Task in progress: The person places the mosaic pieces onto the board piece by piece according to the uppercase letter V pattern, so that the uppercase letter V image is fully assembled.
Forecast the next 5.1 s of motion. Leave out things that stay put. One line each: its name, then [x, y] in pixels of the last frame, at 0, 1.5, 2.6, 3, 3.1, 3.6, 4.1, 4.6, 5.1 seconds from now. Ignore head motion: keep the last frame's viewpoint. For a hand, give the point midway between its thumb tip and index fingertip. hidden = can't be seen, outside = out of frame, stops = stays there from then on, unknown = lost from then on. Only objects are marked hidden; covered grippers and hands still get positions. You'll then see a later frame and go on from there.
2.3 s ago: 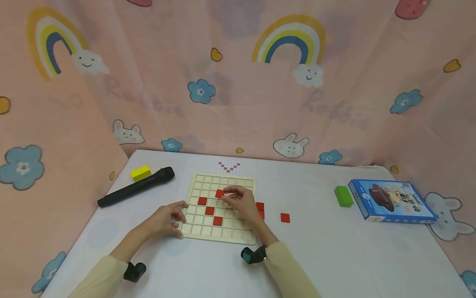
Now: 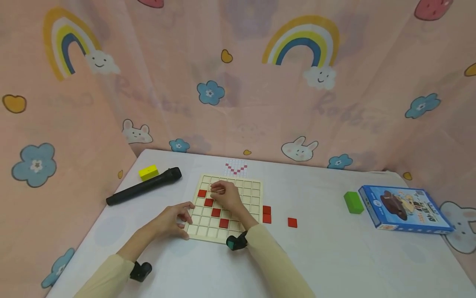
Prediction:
red square mosaic tile: [292, 223] [293, 222] [297, 218] [299, 216] [299, 216] [296, 218] [287, 217] [274, 214] [259, 215]
right hand: [219, 190] [296, 213] [307, 216] [309, 215] [309, 215] [307, 217] [298, 216] [285, 212] [269, 214]

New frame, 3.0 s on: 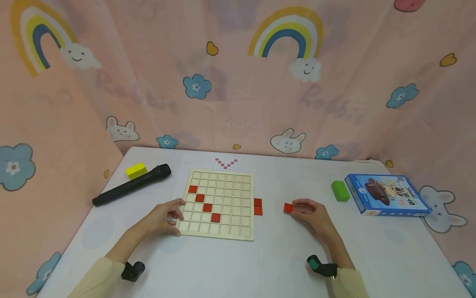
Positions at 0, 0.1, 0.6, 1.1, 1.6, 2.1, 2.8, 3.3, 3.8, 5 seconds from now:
red square mosaic tile: [289, 208] [289, 208] [286, 209] [277, 209] [265, 207] [250, 208] [234, 210] [228, 209] stops
right hand: [299, 206] [299, 206] [297, 208] [288, 207] [275, 205] [260, 206] [245, 209] [239, 207] [248, 208] [270, 213]

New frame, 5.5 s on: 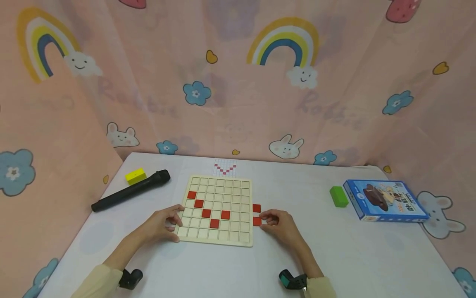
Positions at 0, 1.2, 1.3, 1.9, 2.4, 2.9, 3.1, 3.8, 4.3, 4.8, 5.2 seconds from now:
red square mosaic tile: [257, 221] [263, 216] [262, 216] [259, 212] [251, 208] [241, 207] [239, 206] stops
right hand: [267, 220] [272, 213] [272, 213] [268, 211] [261, 208] [251, 206] [249, 205] [247, 205] [249, 204] [266, 202] [268, 207]

